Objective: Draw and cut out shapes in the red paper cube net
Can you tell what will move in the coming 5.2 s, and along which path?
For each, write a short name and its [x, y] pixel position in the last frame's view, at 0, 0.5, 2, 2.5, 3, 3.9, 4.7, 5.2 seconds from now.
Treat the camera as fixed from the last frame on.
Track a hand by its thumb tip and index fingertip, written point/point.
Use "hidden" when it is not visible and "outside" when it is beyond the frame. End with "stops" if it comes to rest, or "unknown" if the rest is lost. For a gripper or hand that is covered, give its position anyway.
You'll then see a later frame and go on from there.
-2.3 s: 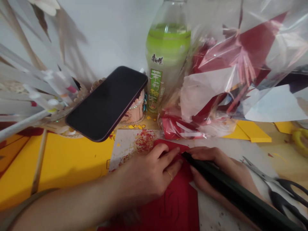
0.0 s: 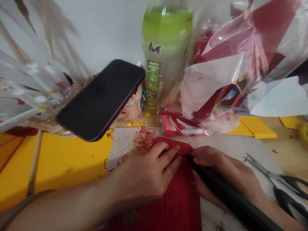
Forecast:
red paper cube net: [178, 202] [178, 201] [178, 203] [174, 211] outside outside [224, 221] [200, 198]
black craft knife: [226, 194] [224, 193] [223, 197] [243, 203] outside [276, 168] [231, 145] [236, 156]
left hand: [175, 168]/[181, 155] [174, 169]/[181, 156] [173, 167]/[180, 156] [171, 167]/[180, 155] [165, 155]/[177, 155] [172, 150]/[167, 138] [147, 144]/[150, 138] [150, 156]/[152, 151]
right hand: [201, 167]/[197, 169] [197, 166]/[195, 165] [197, 171]/[197, 174] [198, 171]/[197, 167] [198, 171]/[199, 166] [194, 179]/[193, 170] [165, 154]/[165, 150] [168, 150]/[164, 145]

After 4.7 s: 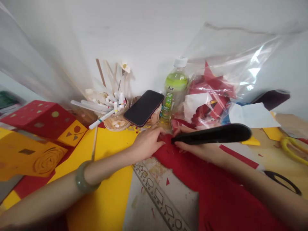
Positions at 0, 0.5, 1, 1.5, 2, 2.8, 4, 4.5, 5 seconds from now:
red paper cube net: [217, 192] [199, 174] [200, 176] [200, 175] [200, 175] [200, 175] [234, 204] [226, 198] [230, 202]
black craft knife: [212, 135] [216, 143] [218, 147] [218, 149] [217, 151] [220, 148] [208, 152] stops
left hand: [162, 141]/[164, 138] [165, 148]/[166, 147] [164, 151]/[166, 147] [163, 151]/[167, 145] [163, 150]/[168, 145] [165, 143]/[167, 133] [188, 154]/[182, 154] [183, 132]/[163, 154] [186, 146]/[176, 154]
right hand: [176, 142]/[176, 141] [178, 143]/[175, 141] [179, 145]/[176, 143] [181, 146]/[177, 145] [184, 146]/[179, 145] [185, 138]/[181, 135] [196, 136]/[206, 147] [191, 160]/[195, 168] [193, 162]/[192, 165]

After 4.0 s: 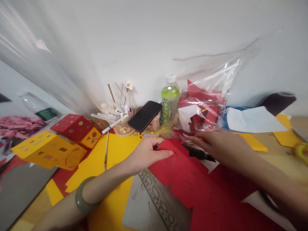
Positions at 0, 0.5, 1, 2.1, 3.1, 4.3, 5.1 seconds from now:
red paper cube net: [209, 196] [202, 189] [205, 192] [203, 188] [191, 187] [203, 216] [190, 194]
black craft knife: [198, 153] [198, 153] [198, 153] [198, 153] [198, 153] [209, 152] [186, 140]
left hand: [175, 153]/[172, 154] [169, 135]/[156, 153] [172, 146]/[165, 154] [175, 158]/[174, 152] [175, 152]/[160, 158] [163, 181]/[169, 171] [169, 173]/[173, 166]
right hand: [187, 140]/[199, 149] [179, 159]/[182, 166] [180, 160]/[181, 163] [179, 155]/[179, 157] unknown

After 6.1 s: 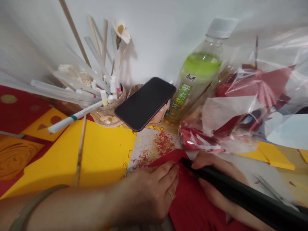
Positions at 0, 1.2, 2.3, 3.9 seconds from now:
right hand: [203, 172]/[195, 170] [198, 176]/[189, 172] [199, 176]/[190, 173] unknown

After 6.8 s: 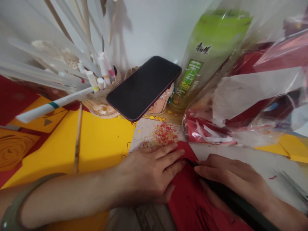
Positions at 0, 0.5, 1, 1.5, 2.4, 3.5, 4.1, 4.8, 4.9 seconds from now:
red paper cube net: [195, 209] [194, 209] [192, 209] [190, 208] outside [246, 227] [249, 229] outside outside
black craft knife: [229, 199] [226, 205] [222, 207] [218, 207] outside [277, 222] [265, 222] [306, 220] outside
left hand: [180, 180]/[184, 163] [179, 178]/[184, 162] [178, 178]/[183, 162] [178, 178]/[184, 162] [181, 200]/[179, 170] [173, 174]/[185, 166] [172, 173]/[184, 165] [171, 177]/[184, 170] [175, 178]/[186, 171]
right hand: [205, 175]/[194, 175] [207, 179]/[190, 176] [212, 182]/[195, 183] [214, 178]/[196, 185] [208, 177]/[193, 168] [204, 174]/[195, 173] [208, 176]/[197, 178] [202, 172]/[195, 170] [203, 172]/[196, 172]

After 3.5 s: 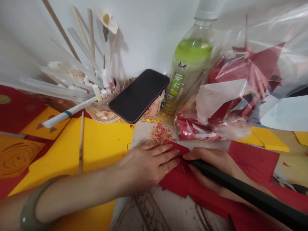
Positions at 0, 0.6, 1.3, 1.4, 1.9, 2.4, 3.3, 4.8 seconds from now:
red paper cube net: [229, 204] [231, 205] [246, 211] [251, 215] [252, 187] [251, 186] [265, 223] hidden
black craft knife: [245, 192] [239, 195] [265, 189] [268, 192] [242, 200] [239, 197] outside hidden
left hand: [169, 168]/[179, 160] [168, 167]/[178, 160] [168, 171]/[179, 164] [170, 171]/[180, 165] [171, 171]/[181, 165] [170, 170]/[181, 164] [177, 167]/[178, 160] unknown
right hand: [194, 165]/[186, 164] [198, 167]/[188, 168] [193, 164]/[187, 163] [193, 164]/[187, 164] [194, 165]/[189, 166] [196, 166]/[191, 170] [216, 155]/[211, 149] unknown

